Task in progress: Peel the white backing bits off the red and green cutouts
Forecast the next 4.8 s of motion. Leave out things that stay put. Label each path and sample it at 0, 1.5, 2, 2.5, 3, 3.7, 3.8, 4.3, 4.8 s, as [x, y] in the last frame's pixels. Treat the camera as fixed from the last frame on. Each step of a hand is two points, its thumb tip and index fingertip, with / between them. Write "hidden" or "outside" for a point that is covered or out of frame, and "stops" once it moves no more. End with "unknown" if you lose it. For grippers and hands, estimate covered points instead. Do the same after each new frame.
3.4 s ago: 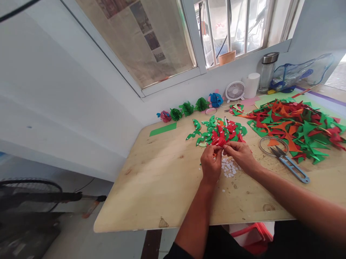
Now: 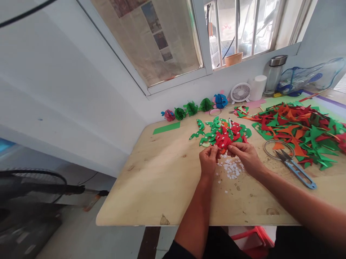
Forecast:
left hand: [217, 146]/[221, 151] [216, 145]/[217, 147] [222, 149]/[223, 148] [219, 146]/[219, 149] [225, 148]/[225, 149] [226, 151]/[226, 152] [224, 149]/[223, 151] [218, 147]/[217, 148] [217, 146]/[215, 149]
right hand: [228, 146]/[228, 154] [223, 149]/[225, 160] [222, 151]/[226, 157] [222, 149]/[227, 158] [226, 146]/[228, 155] [227, 145]/[229, 151] [227, 146]/[229, 152] [224, 149]/[228, 155] [223, 153]/[225, 158]

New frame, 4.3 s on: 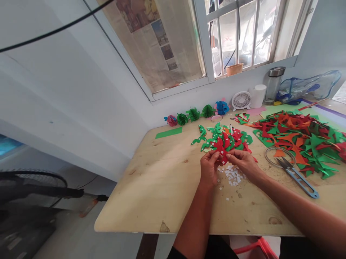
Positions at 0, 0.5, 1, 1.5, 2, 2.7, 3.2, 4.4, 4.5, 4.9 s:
left hand: [220, 152]/[218, 154] [218, 152]/[217, 154] [212, 151]/[211, 155] [209, 149]/[210, 154] [229, 156]/[229, 159] [231, 157]/[230, 159] [232, 158]/[230, 160] [217, 150]/[217, 149] [215, 149]/[215, 149] [210, 150]/[211, 151]
right hand: [226, 155]/[229, 161] [225, 159]/[226, 164] [224, 161]/[225, 167] [223, 161]/[224, 168] [230, 151]/[231, 158] [233, 150]/[234, 153] [233, 149]/[233, 152] [228, 153]/[230, 158] [226, 156]/[226, 160] [224, 158]/[226, 163]

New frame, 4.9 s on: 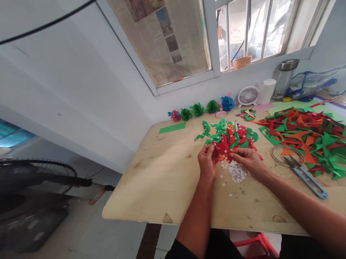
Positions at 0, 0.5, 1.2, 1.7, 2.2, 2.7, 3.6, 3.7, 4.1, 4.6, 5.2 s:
red star-shaped paper cutout: [222, 150] [228, 151] [232, 149] [233, 150] [232, 149] [233, 150] [233, 152] [233, 152] [233, 152] [233, 153] [232, 150]
left hand: [214, 146]/[215, 147] [223, 149]/[224, 151] [231, 154]/[234, 155] [232, 156]/[236, 157] [232, 155]/[235, 156] [232, 156]/[236, 156] [230, 153]/[231, 155] stops
right hand: [228, 155]/[230, 160] [233, 153]/[232, 155] [233, 152]/[233, 157] [234, 152]/[234, 157] [233, 151]/[233, 157] [233, 151]/[236, 158] [234, 153]/[234, 157] [234, 152]/[234, 157] [235, 154]/[235, 157] [234, 154]/[235, 157] [232, 153]/[233, 156]

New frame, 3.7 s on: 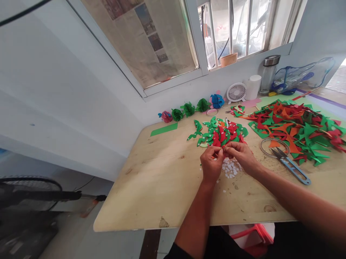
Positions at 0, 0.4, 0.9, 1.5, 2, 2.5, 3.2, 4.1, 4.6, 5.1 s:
red star-shaped paper cutout: [224, 149] [224, 149] [225, 150] [223, 147] [223, 147] [223, 147] [223, 147] [216, 147] [219, 145] [218, 143]
left hand: [221, 151]/[224, 153] [223, 153]/[225, 154] [223, 152]/[224, 153] [222, 151]/[224, 153] [222, 151]/[224, 153] [222, 152]/[225, 153] [222, 150]/[224, 152] [208, 147]/[207, 147] [221, 149]/[219, 148] [219, 149]/[219, 148]

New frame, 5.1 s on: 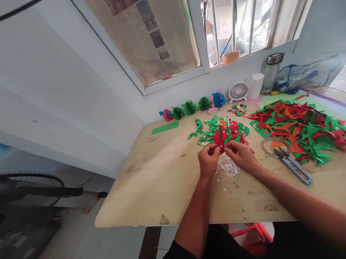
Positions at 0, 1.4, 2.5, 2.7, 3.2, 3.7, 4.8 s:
left hand: [221, 148]/[220, 147] [223, 149]/[223, 151] [214, 146]/[212, 146] [215, 146]/[212, 146] [219, 146]/[216, 147] [216, 145]/[216, 147] [212, 143]/[213, 147]

